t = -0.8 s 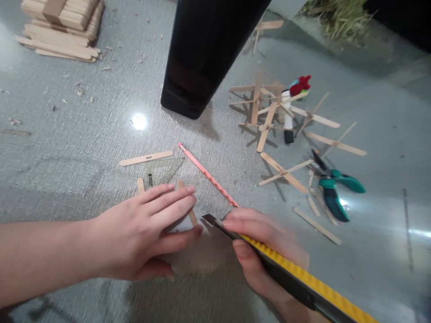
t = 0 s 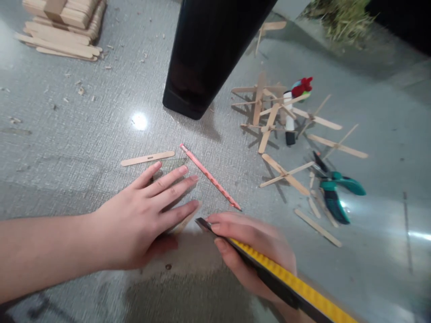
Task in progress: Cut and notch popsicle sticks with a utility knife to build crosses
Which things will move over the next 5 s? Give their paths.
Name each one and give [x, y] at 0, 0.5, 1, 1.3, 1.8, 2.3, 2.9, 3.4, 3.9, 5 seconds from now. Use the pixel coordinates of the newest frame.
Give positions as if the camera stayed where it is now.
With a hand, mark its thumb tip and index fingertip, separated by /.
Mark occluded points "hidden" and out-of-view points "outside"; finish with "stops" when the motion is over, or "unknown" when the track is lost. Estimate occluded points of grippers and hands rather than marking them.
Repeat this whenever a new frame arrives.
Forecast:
yellow and black utility knife: [273, 272] [274, 282] [280, 273] [264, 267] [249, 269] [246, 270] [242, 268] [233, 271] hidden [237, 266]
pink pencil: [211, 178] [210, 178] [221, 162] stops
left hand: [175, 233]/[198, 207] [175, 244]/[202, 208] [181, 236]/[215, 198] [180, 235]/[214, 201] [177, 234]/[213, 206] [179, 236]/[213, 204] [179, 237]/[213, 204] [184, 229]/[212, 204] [182, 229]/[212, 206] [179, 229]/[212, 205]
right hand: [220, 237]/[213, 234] [213, 238]/[204, 240] [219, 231]/[211, 231] [214, 231]/[207, 232] [211, 231]/[201, 232] [211, 233]/[202, 233] [211, 233]/[200, 234] [206, 230]/[199, 241] unknown

